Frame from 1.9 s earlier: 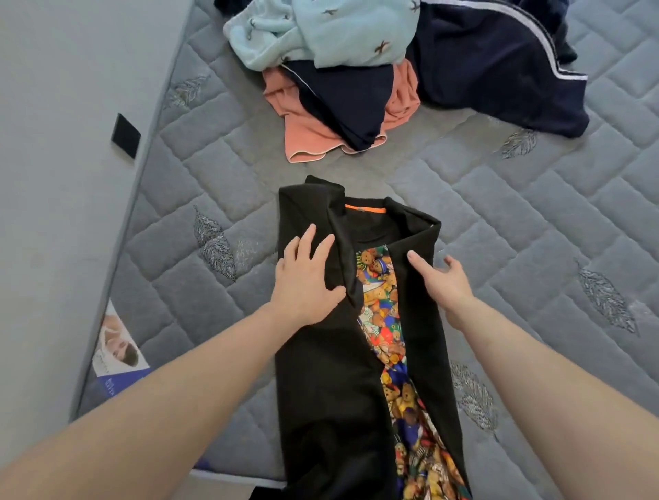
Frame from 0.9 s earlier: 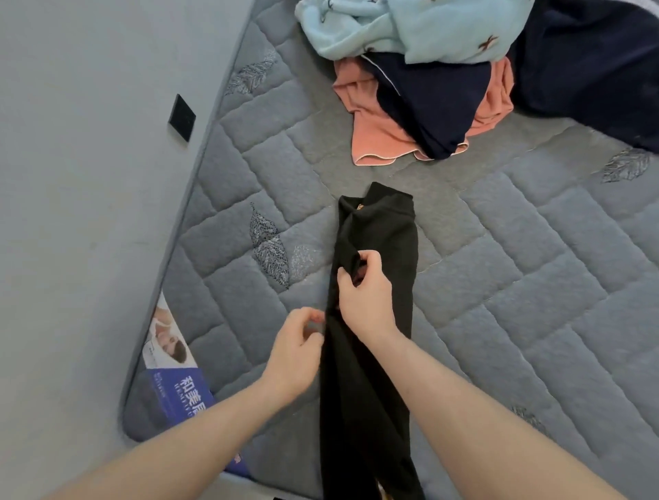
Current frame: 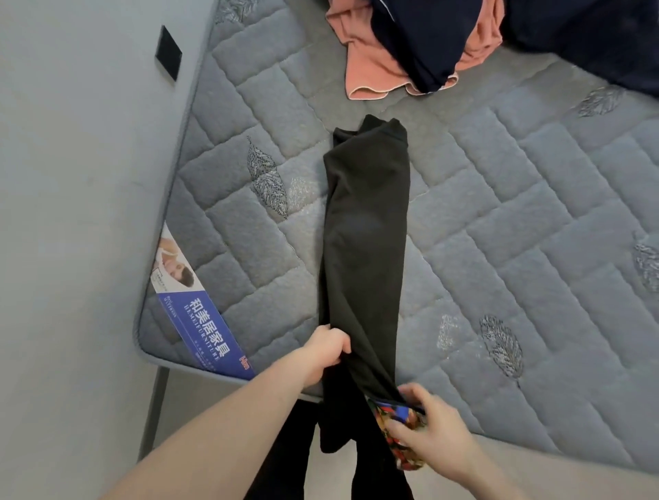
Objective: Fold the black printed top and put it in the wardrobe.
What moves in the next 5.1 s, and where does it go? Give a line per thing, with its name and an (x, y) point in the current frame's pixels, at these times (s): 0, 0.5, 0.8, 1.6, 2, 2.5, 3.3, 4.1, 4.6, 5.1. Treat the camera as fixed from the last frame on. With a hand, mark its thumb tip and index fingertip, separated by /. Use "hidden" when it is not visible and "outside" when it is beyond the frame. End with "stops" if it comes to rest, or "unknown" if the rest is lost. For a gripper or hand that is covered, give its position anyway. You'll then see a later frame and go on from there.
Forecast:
black printed top: (364, 278) (362, 296) (361, 300) (366, 314) (369, 343) (377, 258) (377, 256) (379, 252) (379, 253) (389, 308)
left hand: (347, 352)/(351, 342) (315, 338)/(304, 341) (319, 459)/(302, 429) (350, 475)/(348, 458) (345, 479)/(333, 449) (330, 311)/(341, 317) (354, 310)/(346, 323) (400, 156)/(350, 122) (393, 168)/(360, 158) (377, 286)/(411, 249)
right hand: (387, 421)/(391, 398) (308, 468)/(310, 411) (379, 458)/(363, 451) (373, 456)/(372, 435) (393, 468)/(404, 456) (426, 323)/(405, 322) (389, 330)/(394, 338) (364, 313)/(378, 282) (364, 306)/(378, 278) (393, 320)/(382, 311)

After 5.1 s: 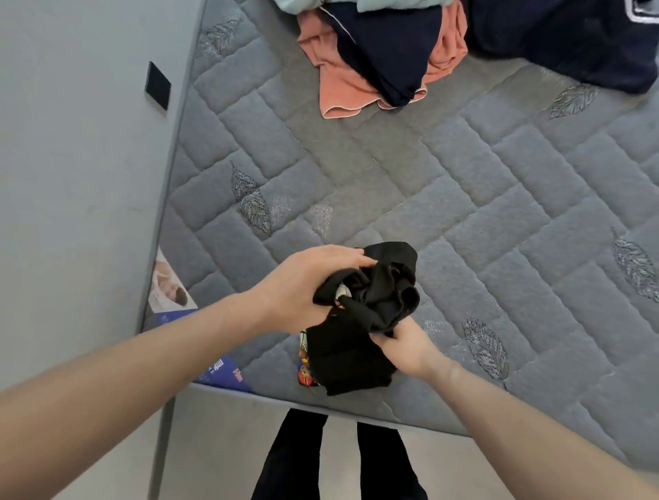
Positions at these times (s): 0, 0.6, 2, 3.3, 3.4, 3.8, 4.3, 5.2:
black printed top: (360, 320) (352, 341) (358, 351) outside outside hidden hidden hidden
left hand: (341, 301)/(370, 266) (332, 386)/(355, 379) (353, 318)/(299, 253) outside outside unknown
right hand: (371, 329)/(361, 321) (371, 337)/(389, 295) (384, 364)/(412, 347) outside outside unknown

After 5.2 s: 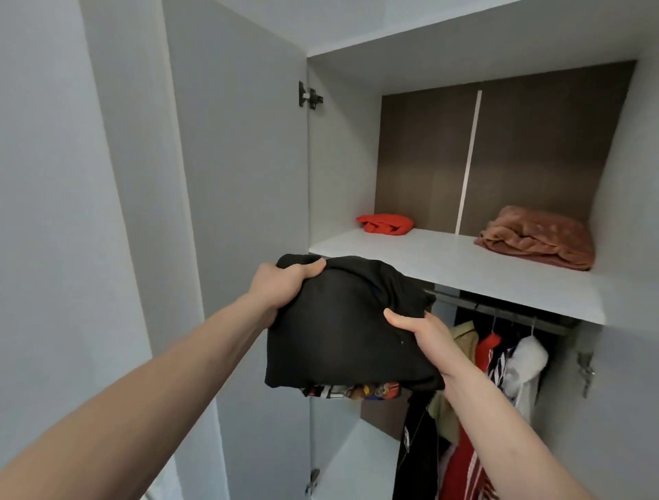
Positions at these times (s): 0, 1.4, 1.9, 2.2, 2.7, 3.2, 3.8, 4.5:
black printed top: (348, 325) (431, 227) (438, 222) stops
left hand: (326, 261)/(307, 273) (413, 216)/(404, 206) (423, 240)/(430, 218) (427, 240)/(432, 218) (432, 241)/(433, 217) (420, 237)/(425, 210) (410, 253)/(415, 247) (416, 276)/(421, 266)
right hand: (380, 314)/(381, 305) (411, 249)/(435, 215) (429, 240)/(450, 220) (434, 239)/(454, 221) (437, 238)/(458, 219) (434, 238)/(454, 208) (432, 254)/(447, 252) (446, 299)/(459, 285)

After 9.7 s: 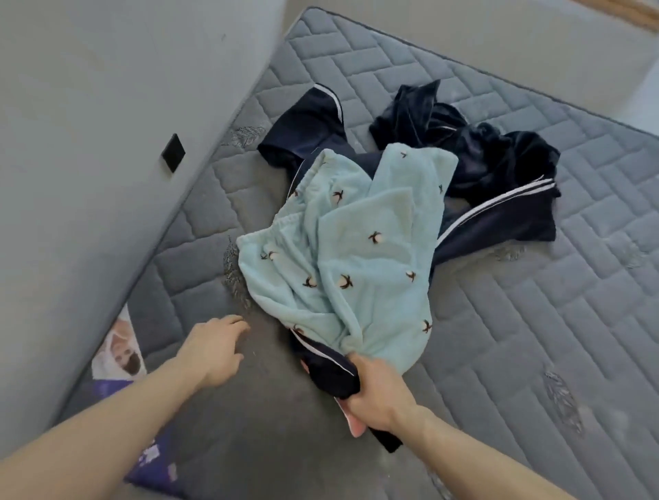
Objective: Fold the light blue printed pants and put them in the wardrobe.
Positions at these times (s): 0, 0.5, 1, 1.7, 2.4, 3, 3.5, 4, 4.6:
light blue printed pants: (355, 258) (348, 320) (363, 340) hidden outside (363, 460) outside outside outside
navy jacket with white stripes: (355, 170) (348, 207) (365, 292) stops
coral pink garment: (352, 418) (296, 499) (385, 266) stops
left hand: (246, 351)/(251, 320) (290, 445)/(308, 389) (303, 486)/outside unknown
right hand: (348, 392)/(350, 381) outside/(323, 479) outside unknown

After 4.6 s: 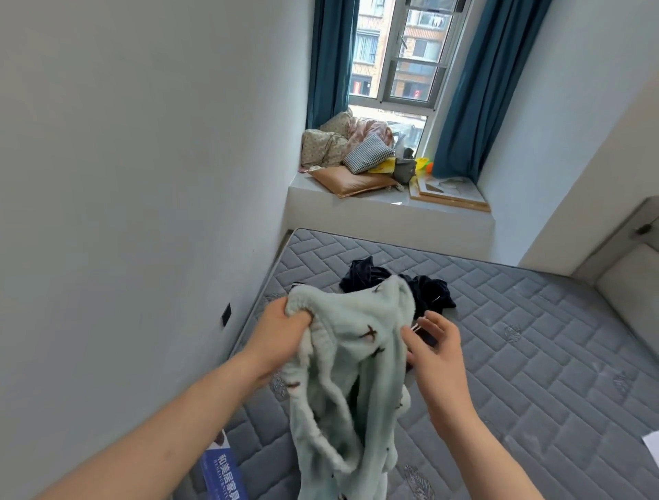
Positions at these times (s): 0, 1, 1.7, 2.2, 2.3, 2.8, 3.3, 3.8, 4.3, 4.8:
light blue printed pants: (348, 381) (375, 427) (470, 385) (561, 217) (588, 193) (619, 246) (543, 408) (521, 456) (512, 458) (509, 455)
left hand: (305, 318)/(320, 320) (276, 389)/(283, 394) (402, 296)/(405, 299) (529, 63)/(520, 70) (566, 27)/(564, 37) (562, 188)/(557, 187) (494, 442)/(492, 443) outside outside outside
right hand: (402, 323)/(421, 308) (483, 364)/(475, 369) (586, 360)/(587, 359) outside outside outside (642, 469)/(645, 462) outside outside outside

